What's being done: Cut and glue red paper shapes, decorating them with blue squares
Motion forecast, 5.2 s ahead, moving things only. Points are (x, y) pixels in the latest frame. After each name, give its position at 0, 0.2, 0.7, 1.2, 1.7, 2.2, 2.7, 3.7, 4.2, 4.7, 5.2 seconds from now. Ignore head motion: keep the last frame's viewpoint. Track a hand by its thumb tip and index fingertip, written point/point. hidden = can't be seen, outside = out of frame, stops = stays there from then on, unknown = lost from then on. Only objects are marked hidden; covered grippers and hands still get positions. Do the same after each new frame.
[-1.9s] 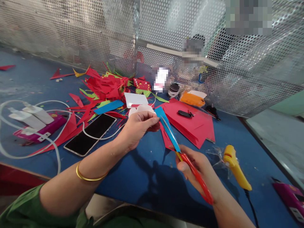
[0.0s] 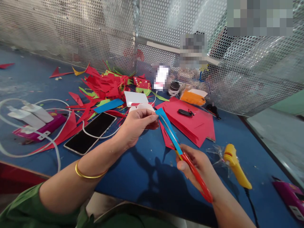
red and yellow handled scissors: (181, 154) (181, 154) (182, 155) (182, 154) (181, 153) (182, 154) (186, 157) (200, 148) (186, 150) (187, 153) (187, 153)
blue paper strip: (169, 129) (170, 130) (170, 130) (170, 130) (171, 130) (173, 133) (174, 134) (160, 115) (167, 135) (169, 136) (170, 136)
left hand: (161, 115)/(157, 120) (161, 116)/(158, 121) (161, 116)/(158, 120) (159, 112)/(157, 118) (160, 113)/(155, 118) (162, 116)/(159, 121) (165, 118)/(160, 122) (150, 105)/(147, 109) (160, 117)/(157, 122) stops
right hand: (176, 163)/(169, 152) (177, 165)/(170, 154) (173, 160)/(172, 159) (173, 159)/(171, 157) (178, 169)/(171, 152) (178, 167)/(177, 162) (173, 162)/(175, 159) (191, 157)/(190, 147) (193, 165)/(175, 153) (193, 164)/(178, 159) (190, 162)/(183, 165)

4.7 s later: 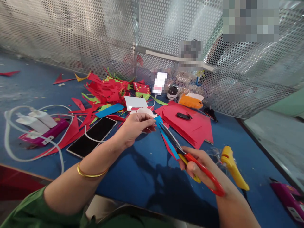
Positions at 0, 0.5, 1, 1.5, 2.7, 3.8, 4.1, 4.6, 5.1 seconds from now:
red and yellow handled scissors: (185, 155) (185, 155) (185, 156) (183, 155) (190, 145) (193, 143) (200, 142) (190, 142) (191, 142)
blue paper strip: (167, 139) (168, 139) (171, 140) (171, 141) (176, 151) (180, 146) (184, 141) (177, 144) (177, 145)
blue paper offcut: hidden hidden hidden hidden (161, 143) (165, 144) (163, 131) (135, 120) (112, 111)
left hand: (158, 120)/(155, 125) (159, 120)/(156, 125) (159, 123)/(158, 126) (161, 126)/(161, 129) (166, 131)/(166, 134) (157, 141)/(157, 142) (156, 129)/(155, 130) (122, 103)/(121, 104) (146, 133)/(144, 136)
right hand: (189, 166)/(177, 161) (187, 163)/(181, 166) (180, 162)/(173, 158) (174, 160)/(176, 161) (177, 151)/(177, 141) (179, 146)/(180, 137) (183, 144)/(185, 136) (177, 146)/(180, 136) (177, 146)/(179, 137)

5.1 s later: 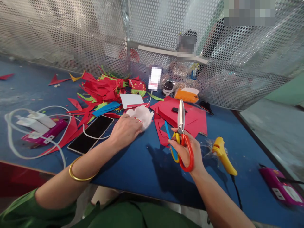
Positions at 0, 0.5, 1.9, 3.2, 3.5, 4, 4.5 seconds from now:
red and yellow handled scissors: (182, 135) (179, 137) (163, 150) (163, 152) stops
blue paper strip: (170, 138) (166, 139) (143, 127) (143, 129) stops
white scalloped paper dish: (141, 118) (144, 126) stops
left hand: (141, 129)/(139, 132) (156, 134)/(156, 134) (141, 127)/(141, 134) (142, 129)/(142, 134) (142, 129)/(141, 135) stops
right hand: (169, 140)/(172, 131) (164, 142)/(169, 131) (154, 158)/(161, 161) (153, 158)/(158, 160) (153, 158)/(159, 161) (154, 158)/(158, 160) (155, 160)/(159, 160)

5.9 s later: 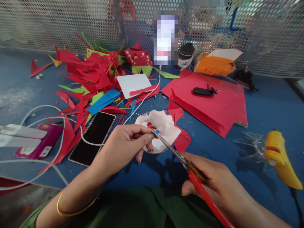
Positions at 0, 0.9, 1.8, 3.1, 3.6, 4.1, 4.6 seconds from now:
right hand: (180, 179)/(179, 174) (183, 177)/(182, 178) (178, 185)/(181, 175) (177, 186)/(180, 174) (181, 182)/(182, 179) (183, 178)/(182, 175) (183, 177)/(183, 176)

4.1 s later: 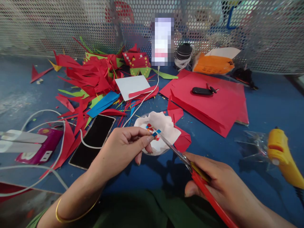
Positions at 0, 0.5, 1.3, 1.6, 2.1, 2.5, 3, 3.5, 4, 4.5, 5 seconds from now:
right hand: (184, 181)/(183, 178) (184, 180)/(184, 178) (179, 189)/(184, 174) (178, 188)/(182, 175) (180, 184)/(185, 180) (181, 181)/(186, 180) (182, 180)/(184, 178) (183, 180)/(187, 182) (183, 179)/(184, 180) (184, 179)/(184, 180) (179, 182)/(183, 170)

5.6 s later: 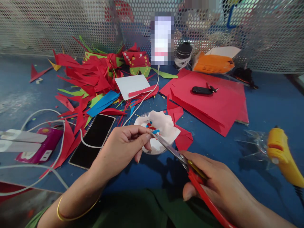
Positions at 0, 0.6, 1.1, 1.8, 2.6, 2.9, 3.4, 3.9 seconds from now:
right hand: (180, 182)/(179, 170) (182, 179)/(179, 173) (183, 177)/(181, 176) (184, 178)/(185, 178) (178, 189)/(181, 171) (180, 180)/(177, 169) (181, 180)/(180, 174) (182, 177)/(180, 173)

